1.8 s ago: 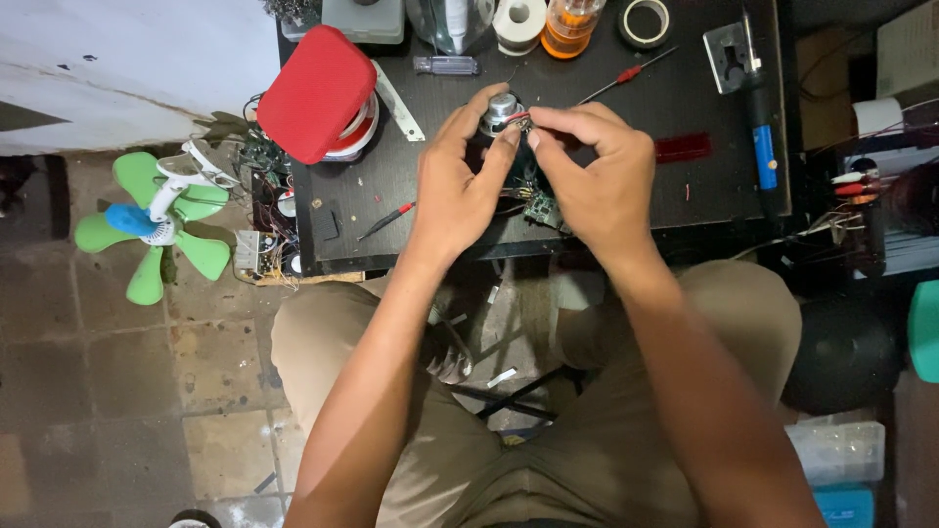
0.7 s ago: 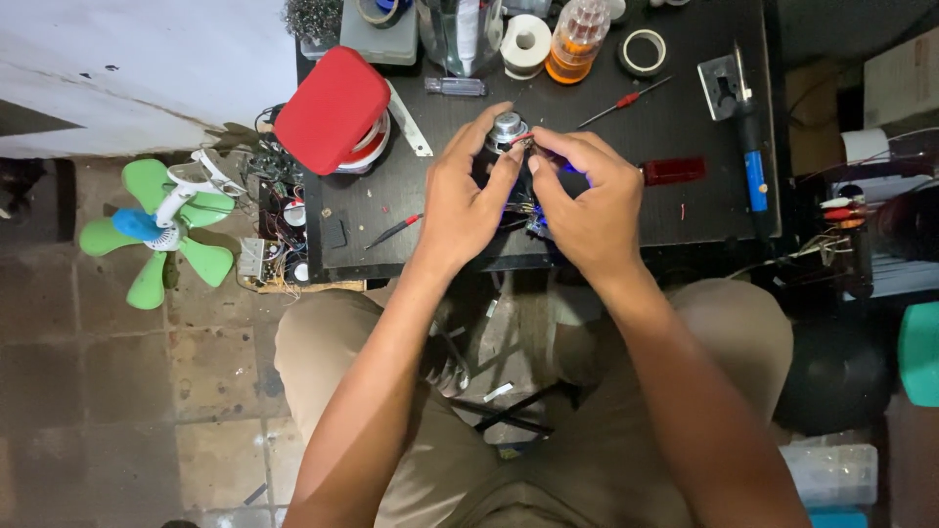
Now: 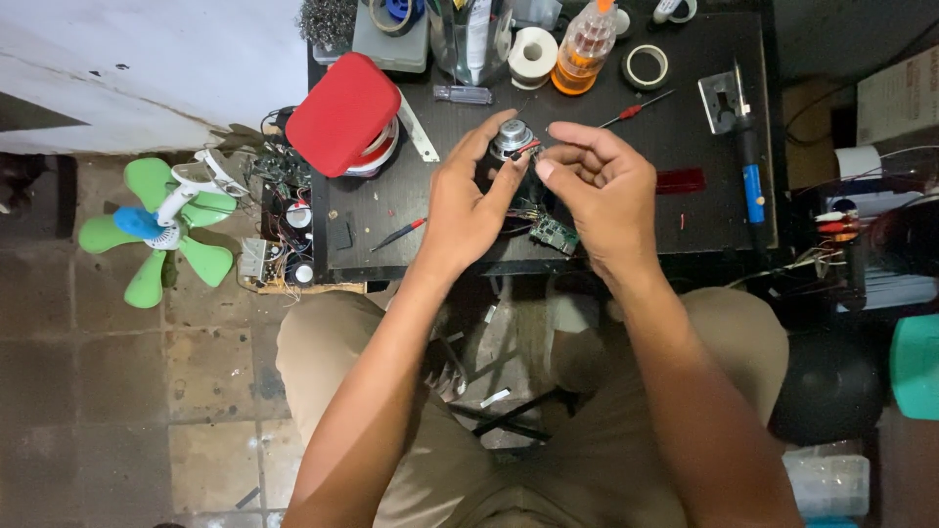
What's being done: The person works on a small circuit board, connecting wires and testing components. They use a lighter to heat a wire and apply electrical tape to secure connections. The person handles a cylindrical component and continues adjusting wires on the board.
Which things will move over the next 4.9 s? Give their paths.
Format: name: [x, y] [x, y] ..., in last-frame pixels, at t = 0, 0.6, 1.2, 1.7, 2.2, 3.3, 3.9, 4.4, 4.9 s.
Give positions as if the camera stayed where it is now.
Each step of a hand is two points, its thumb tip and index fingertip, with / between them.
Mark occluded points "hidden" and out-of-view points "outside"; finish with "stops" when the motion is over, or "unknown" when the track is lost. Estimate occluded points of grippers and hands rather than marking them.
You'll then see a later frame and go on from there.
small round speaker driver with red and black wires: [512, 141] [514, 143] [517, 145] [516, 144] [515, 143] [504, 143] [490, 142] [468, 145] [469, 151]
left hand: [520, 157]/[511, 112] [523, 158]/[513, 115] [529, 161]/[517, 114] [528, 157]/[516, 115] [526, 158]/[513, 116] [529, 155]/[495, 119] [522, 152]/[477, 117] [500, 156]/[448, 127] [502, 164]/[453, 133]
right hand: [541, 167]/[555, 126] [540, 161]/[556, 119] [539, 164]/[555, 115] [535, 165]/[553, 117] [538, 165]/[543, 137] [557, 155]/[566, 123] [556, 158]/[566, 123] [554, 145]/[571, 107] [542, 128]/[543, 120]

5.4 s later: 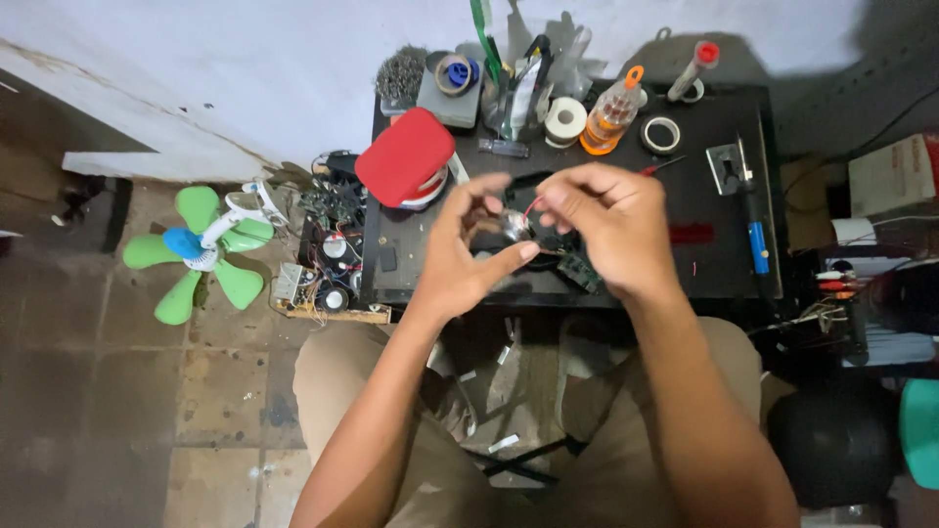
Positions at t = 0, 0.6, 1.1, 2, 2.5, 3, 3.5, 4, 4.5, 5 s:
small round speaker driver with red and black wires: [514, 226] [476, 244] [503, 262] [481, 250] [476, 249] hidden hidden hidden hidden hidden
left hand: [536, 247]/[500, 179] [517, 217]/[521, 217] [503, 224]/[525, 223] [529, 225]/[527, 223] [522, 225]/[526, 217] [523, 224]/[526, 219] [513, 220]/[515, 218] [516, 224]/[521, 219] [522, 226]/[530, 224] [523, 228]/[532, 228]
right hand: [546, 186]/[543, 189] [522, 204]/[522, 207] [525, 206]/[523, 210] [533, 208]/[531, 217] [536, 215]/[531, 208] [539, 218]/[534, 215] [557, 235]/[561, 215] [552, 225]/[557, 216] [553, 225]/[556, 219] [547, 231]/[554, 231]

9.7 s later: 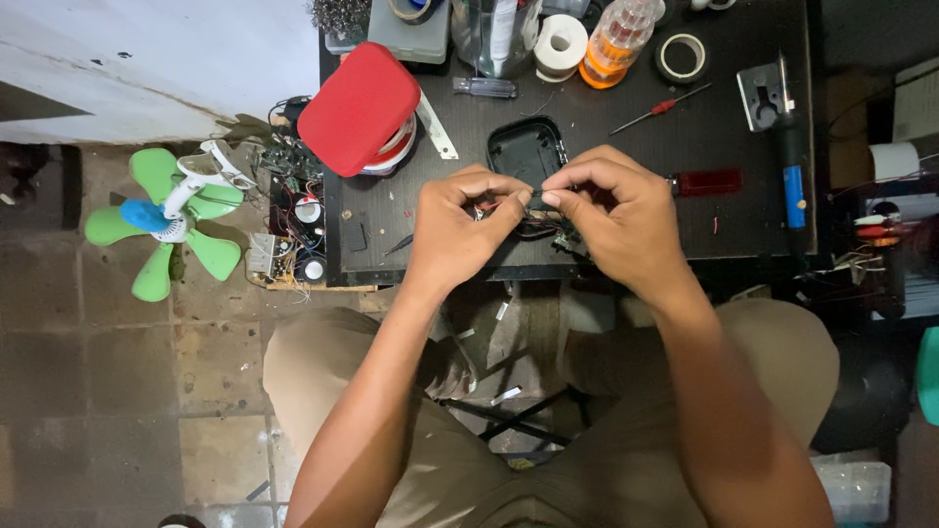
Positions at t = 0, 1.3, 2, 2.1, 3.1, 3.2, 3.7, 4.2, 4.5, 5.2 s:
small round speaker driver with red and black wires: [478, 210] [480, 207] [481, 209] [481, 210] [495, 220] [493, 212] [494, 189] [490, 181] [489, 174] [488, 182]
left hand: [522, 196]/[532, 187] [523, 195]/[531, 189] [525, 194]/[534, 187] [525, 194]/[535, 188] [529, 235]/[536, 170] [533, 229]/[527, 167] [481, 131]/[533, 156] [500, 184]/[532, 134] [499, 185]/[527, 131] [471, 138]/[532, 138]
right hand: [546, 192]/[549, 188] [550, 190]/[550, 184] [542, 191]/[544, 184] [541, 189]/[543, 182] [561, 184]/[565, 179] [564, 185]/[569, 179] [564, 178]/[567, 165] stops

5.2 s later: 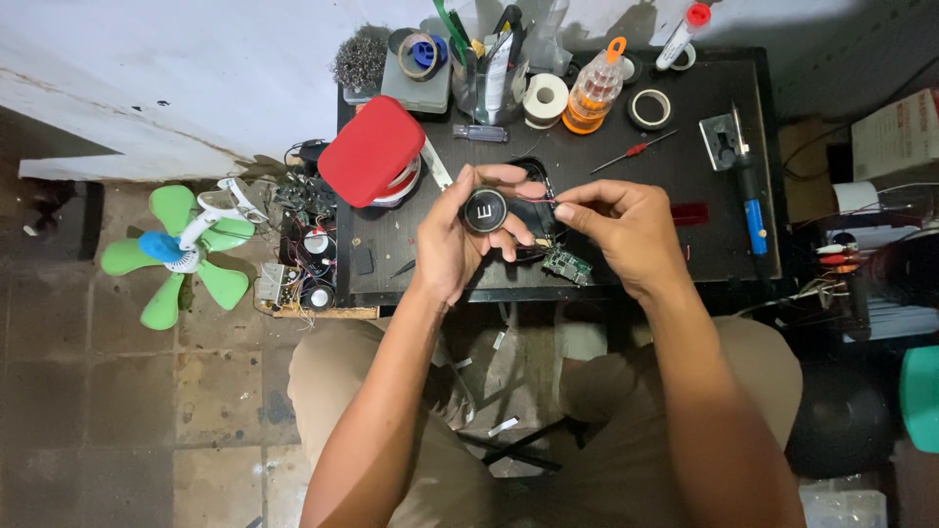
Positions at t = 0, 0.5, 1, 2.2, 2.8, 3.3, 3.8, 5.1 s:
right hand: [556, 209]/[558, 197] [553, 205]/[557, 193] [569, 186]/[557, 192] [588, 177]/[578, 176] [585, 176]/[580, 171] [587, 179]/[582, 169] [593, 180]/[589, 169] [571, 193]/[564, 187]

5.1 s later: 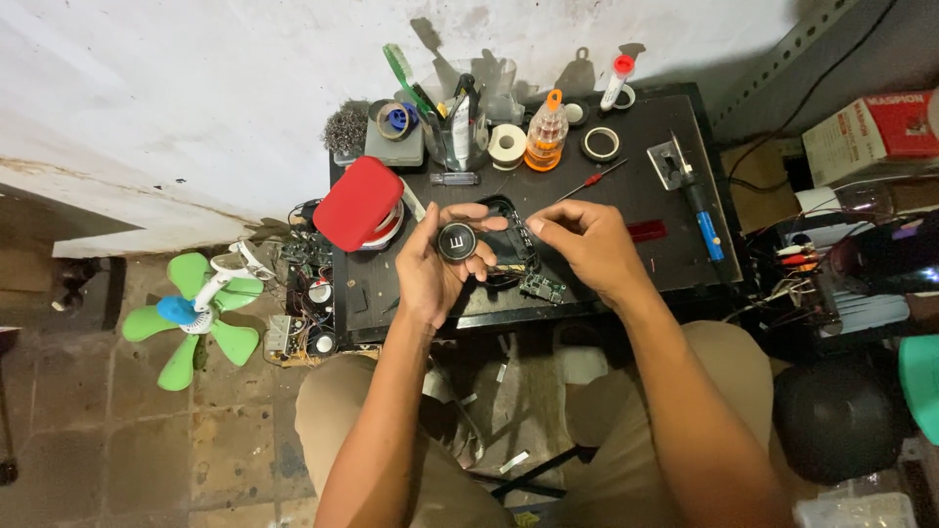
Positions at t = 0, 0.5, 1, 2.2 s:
small round speaker driver with red and black wires: [456, 242] [455, 243] [455, 243] [280, 320]
left hand: [430, 206]/[484, 209] [430, 206]/[484, 211] [428, 205]/[483, 211] [233, 299]/[291, 283]
right hand: [532, 223]/[527, 219] [523, 230]/[519, 222] [523, 233]/[519, 225] [564, 303]/[562, 293]

